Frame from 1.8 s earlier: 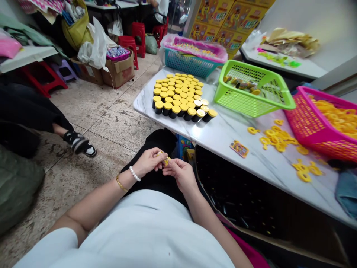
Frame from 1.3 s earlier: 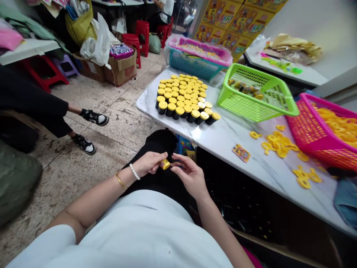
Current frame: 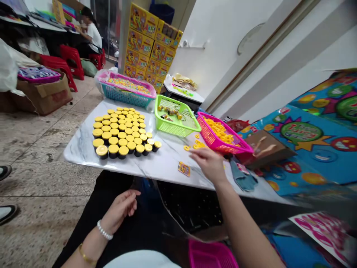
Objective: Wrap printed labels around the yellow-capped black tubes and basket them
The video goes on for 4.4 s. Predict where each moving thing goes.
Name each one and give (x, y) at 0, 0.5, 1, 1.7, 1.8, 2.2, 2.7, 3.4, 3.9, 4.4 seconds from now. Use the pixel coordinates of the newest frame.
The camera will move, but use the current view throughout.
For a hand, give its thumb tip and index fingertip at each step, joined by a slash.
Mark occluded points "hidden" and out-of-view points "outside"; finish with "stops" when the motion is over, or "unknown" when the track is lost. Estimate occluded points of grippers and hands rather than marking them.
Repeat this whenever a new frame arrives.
yellow-capped black tube: (147, 150) (147, 150) (147, 150) (147, 150) (147, 150) (147, 150) (147, 150) (153, 163) (141, 184) (136, 193)
printed label sleeve: hidden (185, 169) (136, 201) (133, 200) (132, 200) (127, 198) (127, 200) (126, 186) (126, 188) (123, 192)
left hand: (138, 191)/(141, 194) (156, 190)/(154, 195) (139, 196)/(133, 205) (122, 200)/(126, 205) (123, 200)/(127, 204) (126, 202)/(124, 204) (126, 198)/(127, 198) (123, 186)/(124, 186) (125, 186)/(125, 186) (122, 187)/(120, 190)
right hand: (190, 152)/(189, 150) (192, 163)/(192, 166) (137, 197)/(135, 197) (136, 192)/(134, 208) (135, 193)/(134, 208) (129, 201)/(129, 206) (144, 161)/(144, 156) (151, 165)/(154, 154) (140, 185)/(143, 178) (134, 196)/(137, 189)

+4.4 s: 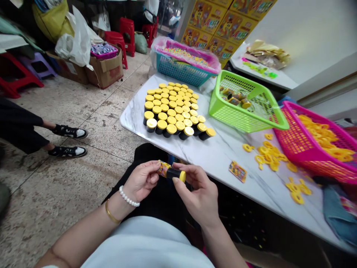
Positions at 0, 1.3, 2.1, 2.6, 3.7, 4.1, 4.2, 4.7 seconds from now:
yellow-capped black tube: (176, 174) (178, 189) (188, 253) (169, 226) (172, 197) (174, 198) (175, 194) (286, 86)
printed label sleeve: (164, 169) (163, 185) (170, 248) (164, 228) (171, 196) (172, 194) (174, 189) hidden
left hand: (164, 164)/(161, 166) (162, 177)/(160, 182) (171, 261)/(165, 208) (181, 243)/(176, 215) (178, 187)/(168, 191) (182, 195)/(171, 193) (183, 191)/(174, 190) (181, 175)/(181, 175)
right hand: (175, 177)/(180, 171) (175, 191)/(181, 187) (189, 264)/(191, 250) (179, 239)/(175, 235) (182, 208)/(179, 191) (181, 208)/(180, 200) (182, 205)/(181, 198) (260, 106)/(272, 85)

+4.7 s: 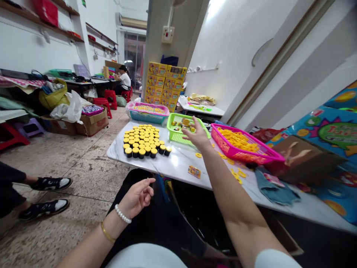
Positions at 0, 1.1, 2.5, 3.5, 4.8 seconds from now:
printed label sleeve: hidden (195, 172) (170, 158) (164, 154) (144, 160)
left hand: (151, 179)/(154, 182) (178, 165)/(175, 173) (169, 155)/(164, 158) (157, 149)/(156, 154) (144, 157)/(144, 162)
right hand: (180, 132)/(183, 123) (198, 172)/(198, 174) (173, 157)/(174, 164) (167, 154)/(165, 162) (158, 159)/(158, 152)

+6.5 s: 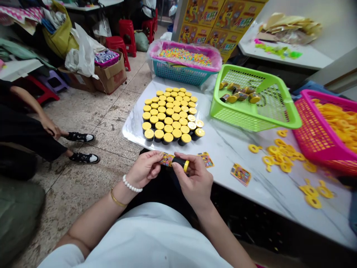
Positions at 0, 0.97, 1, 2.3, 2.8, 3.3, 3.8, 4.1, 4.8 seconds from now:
yellow-capped black tube: (180, 163) (168, 173) (168, 173) (162, 174) (159, 169) (157, 173) (155, 172) (156, 175) (152, 175)
printed label sleeve: (167, 159) (158, 163) (158, 163) (159, 173) (155, 167) (155, 172) (152, 169) (152, 173) (150, 174)
left hand: (168, 154)/(163, 159) (167, 169)/(162, 167) (167, 170)/(162, 166) (168, 179)/(167, 172) (159, 166)/(160, 166) (160, 176)/(161, 170) (161, 166)/(160, 173) (159, 168)/(156, 174) (153, 171)/(154, 179)
right hand: (174, 163)/(179, 157) (173, 180)/(175, 169) (173, 180)/(175, 170) (165, 168)/(169, 175) (160, 174)/(162, 168) (161, 174)/(160, 174) (160, 181)/(155, 172) (158, 178)/(159, 171) (156, 181)/(155, 175)

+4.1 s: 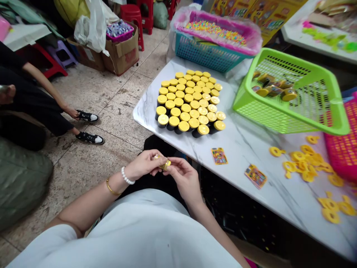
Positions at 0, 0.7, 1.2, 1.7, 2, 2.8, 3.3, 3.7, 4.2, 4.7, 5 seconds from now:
yellow-capped black tube: (165, 163) (160, 163) (159, 163) (160, 166) (158, 167) (160, 165) (160, 172) (252, 143) hidden hidden hidden
printed label sleeve: (161, 161) (159, 161) (158, 161) (159, 163) (158, 165) (160, 164) (159, 170) (250, 142) hidden hidden hidden
printed label sleeve: (219, 156) (219, 156) (219, 156) (219, 156) (219, 156) (219, 156) (219, 156) (219, 156) (217, 153) (216, 156) (172, 166)
left hand: (170, 157)/(164, 162) (162, 159)/(161, 167) (162, 159)/(159, 167) (164, 163)/(161, 171) (161, 161)/(158, 172) (161, 162)/(159, 170) (163, 171)/(156, 186) (174, 172)/(179, 182) (170, 171)/(171, 176) (180, 167)/(180, 171) (169, 167)/(165, 167)
right hand: (166, 167)/(167, 160) (163, 169)/(163, 163) (163, 170)/(163, 164) (162, 171)/(163, 171) (162, 171)/(160, 168) (168, 173)/(169, 168) (159, 178)/(159, 172) (222, 154)/(223, 145) (219, 150)/(218, 148) (215, 154)/(217, 158) (168, 168)/(172, 160)

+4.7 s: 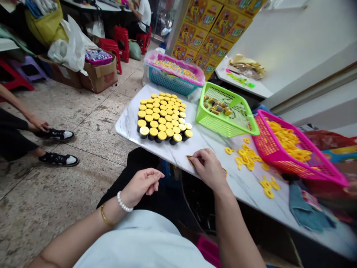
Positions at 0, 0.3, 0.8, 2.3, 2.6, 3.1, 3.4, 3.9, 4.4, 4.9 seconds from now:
yellow-capped black tube: (176, 139) (176, 139) (176, 139) (176, 139) (176, 139) (176, 139) (179, 145) (157, 167) (155, 171) (149, 173)
printed label sleeve: (190, 159) (156, 172) (144, 178) (142, 179) (138, 180) (140, 179) (144, 173) (145, 168) (144, 169) (144, 171)
printed label sleeve: hidden (153, 180) (139, 186) (131, 198) stops
left hand: (163, 172)/(163, 176) (153, 173)/(150, 174) (131, 178)/(132, 182) (135, 178)/(134, 179) (138, 181)/(137, 182) (142, 175)/(137, 181) (144, 171)/(144, 173) (145, 167)/(143, 168) (144, 167)/(141, 169) (134, 166)/(136, 162)
right hand: (189, 157)/(191, 161) (152, 175)/(156, 167) (142, 179)/(146, 185) (145, 179)/(151, 194) (141, 180)/(147, 194) (170, 149)/(176, 156) (176, 145)/(183, 142) (159, 168)/(159, 162) (154, 170)/(158, 170) (148, 178)/(151, 169)

